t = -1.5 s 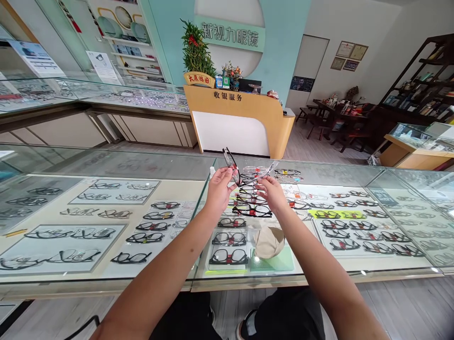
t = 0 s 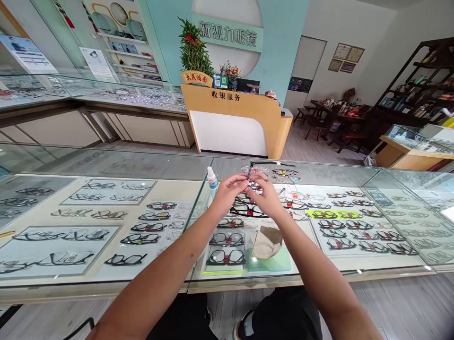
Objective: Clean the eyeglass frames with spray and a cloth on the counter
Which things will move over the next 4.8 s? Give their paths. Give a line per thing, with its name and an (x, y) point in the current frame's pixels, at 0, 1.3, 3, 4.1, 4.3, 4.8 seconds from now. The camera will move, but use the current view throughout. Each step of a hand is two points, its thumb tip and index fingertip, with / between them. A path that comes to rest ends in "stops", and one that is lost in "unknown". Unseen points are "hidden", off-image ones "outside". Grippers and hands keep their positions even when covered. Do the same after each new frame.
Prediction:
black and clear eyeglasses: (251, 174) (265, 167) (249, 181) (265, 171) stops
right hand: (245, 188)/(243, 180) (261, 178)/(254, 175) (250, 185)/(245, 195) (265, 173)/(256, 177) (267, 173)/(257, 175) (268, 171)/(258, 175)

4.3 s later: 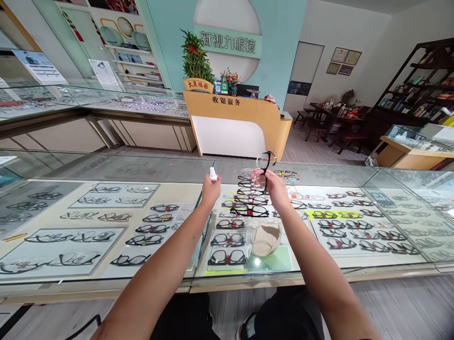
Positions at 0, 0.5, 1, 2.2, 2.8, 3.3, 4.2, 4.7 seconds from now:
black and clear eyeglasses: (265, 171) (265, 170) (270, 168) (282, 165) (260, 178) (257, 179) (253, 182) (252, 184)
beige cleaning cloth: (267, 239) (267, 239) (267, 239) (241, 186) (239, 180) (235, 178) stops
left hand: (221, 181)/(217, 177) (223, 182)/(218, 177) (219, 179)/(209, 168) (246, 181)/(244, 179) (246, 186)/(243, 177) (240, 177)/(239, 173) unknown
right hand: (264, 173)/(255, 176) (265, 171)/(256, 175) (270, 169)/(261, 171) (282, 165)/(274, 165) (261, 180)/(253, 187) (258, 182)/(251, 191) (254, 185)/(249, 196) (253, 186)/(252, 199)

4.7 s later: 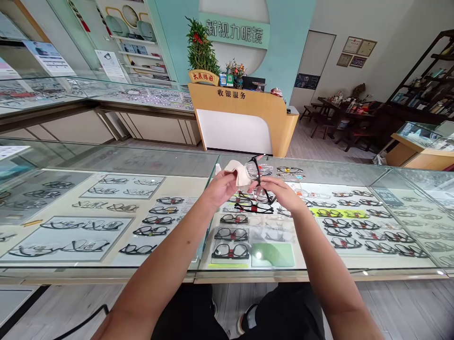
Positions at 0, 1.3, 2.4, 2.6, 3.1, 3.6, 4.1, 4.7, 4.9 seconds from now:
beige cleaning cloth: (238, 173) (248, 175) (243, 177) stops
left hand: (240, 173)/(238, 170) (252, 175)/(251, 175) (254, 177)/(249, 174) (254, 178)/(249, 174) (248, 168)/(246, 179) (254, 175)/(249, 176) (251, 173)/(251, 176) (246, 169)/(251, 177) (253, 175)/(252, 176)
right hand: (259, 182)/(258, 195) (253, 185)/(247, 192) (255, 183)/(250, 183) (253, 185)/(246, 188) (250, 186)/(246, 197) (252, 185)/(246, 195) (253, 185)/(249, 195) (253, 185)/(247, 198) (250, 185)/(245, 195)

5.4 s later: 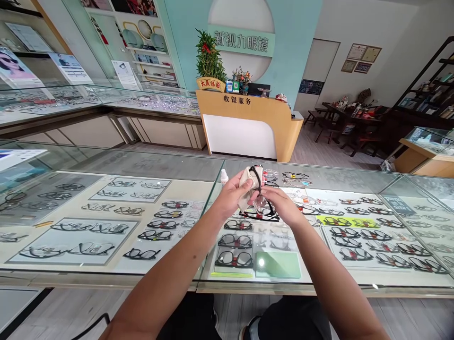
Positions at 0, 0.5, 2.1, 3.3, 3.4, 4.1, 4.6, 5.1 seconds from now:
black and clear eyeglasses: (260, 190) (259, 190) (258, 191) (257, 192) (261, 191) (275, 176) (271, 177) (270, 176)
beige cleaning cloth: (248, 185) (248, 186) (249, 187) (248, 188) (250, 188) (261, 199) stops
left hand: (257, 179)/(257, 182) (252, 176)/(256, 183) (256, 178)/(254, 184) (250, 173)/(255, 185) (248, 170)/(255, 183) (260, 181)/(265, 189) (271, 193)/(271, 190) (266, 186)/(268, 188)
right hand: (258, 192)/(254, 203) (258, 193)/(254, 204) (258, 193)/(254, 207) (256, 192)/(253, 208) (260, 189)/(256, 205) (276, 177)/(264, 182) (272, 177)/(260, 181) (271, 178)/(257, 179)

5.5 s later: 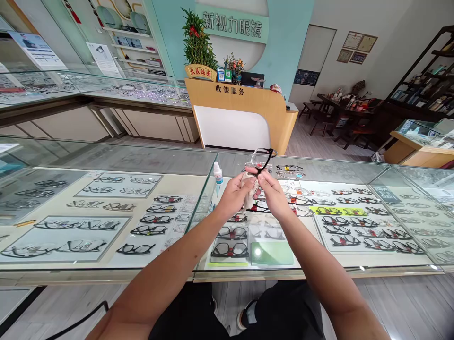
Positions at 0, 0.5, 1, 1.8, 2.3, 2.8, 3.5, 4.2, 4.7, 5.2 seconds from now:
black and clear eyeglasses: (260, 171) (260, 170) (260, 171) (259, 170) (283, 159) (281, 163) (274, 189) (252, 169) (252, 168) (258, 145)
beige cleaning cloth: (249, 189) (248, 188) (248, 189) (248, 194) (266, 216) (280, 260) stops
left hand: (258, 177)/(256, 180) (259, 178)/(257, 182) (261, 181)/(259, 180) (255, 175)/(256, 183) (278, 203)/(268, 213) (270, 198)/(260, 205) (268, 198)/(255, 171) (247, 175)/(229, 157) (248, 175)/(229, 157) (250, 157)/(221, 128)
right hand: (257, 174)/(245, 177) (258, 173)/(245, 175) (259, 172)/(246, 174) (257, 175)/(244, 176) (287, 159)/(276, 159) (284, 162)/(273, 171) (276, 184)/(269, 200) unknown

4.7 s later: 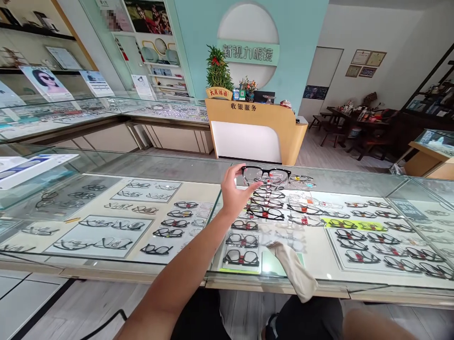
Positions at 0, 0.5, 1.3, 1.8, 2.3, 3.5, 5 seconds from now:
black and clear eyeglasses: (265, 176) (271, 155) (288, 136) stops
left hand: (261, 182)/(244, 166) (265, 165)/(242, 142) (278, 145)/(256, 123) (280, 147)/(261, 122) (282, 146)/(261, 122) (275, 141)/(263, 121) (276, 145)/(261, 126)

